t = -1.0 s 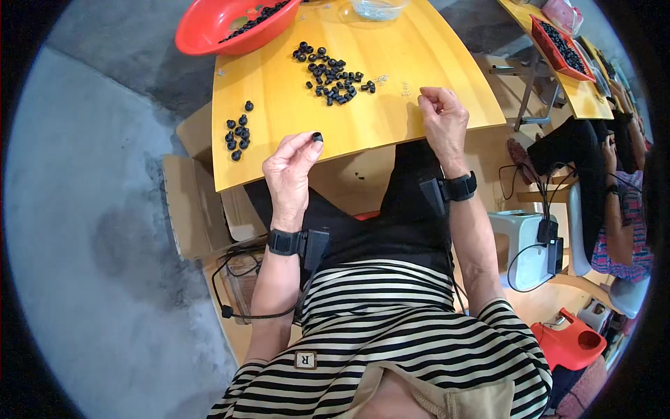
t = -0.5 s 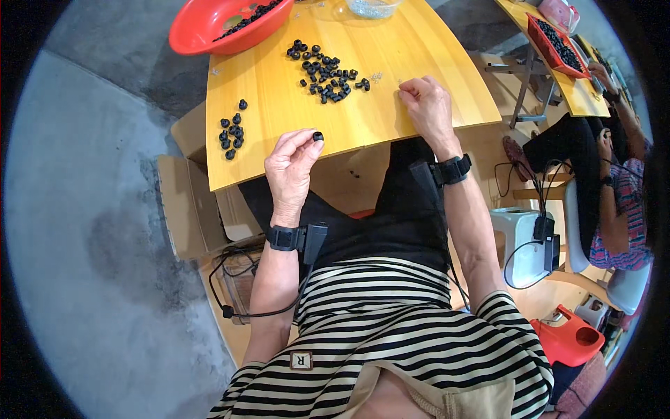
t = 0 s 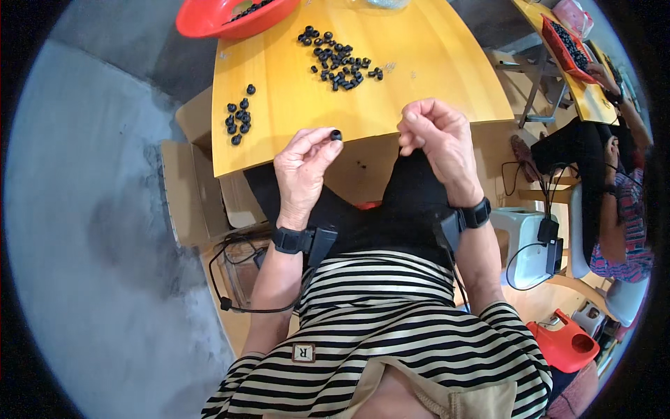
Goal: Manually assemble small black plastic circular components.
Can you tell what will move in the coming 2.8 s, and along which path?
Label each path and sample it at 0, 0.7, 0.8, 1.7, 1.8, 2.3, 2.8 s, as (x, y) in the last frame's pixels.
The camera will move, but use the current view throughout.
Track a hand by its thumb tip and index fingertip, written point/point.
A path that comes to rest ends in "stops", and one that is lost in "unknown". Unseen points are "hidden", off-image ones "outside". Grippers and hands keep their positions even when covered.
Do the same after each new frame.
small black plastic cap: (336, 135) (355, 174) (357, 177) (355, 181) (355, 180) (340, 173) (336, 177)
tiny silvery insert: hidden (363, 173) (363, 175) (348, 173) (347, 172) (340, 171) (336, 176)
left hand: (339, 147)/(334, 130) (354, 185)/(351, 161) (356, 186)/(354, 162) (362, 196)/(357, 171) (361, 193)/(355, 168) (345, 184)/(337, 165) (339, 189)/(333, 170)
right hand: (410, 112)/(406, 114) (372, 174)/(373, 171) (370, 176)/(371, 174) (360, 176)/(359, 188) (357, 172)/(360, 186) (356, 132)/(358, 139) (383, 76)/(388, 68)

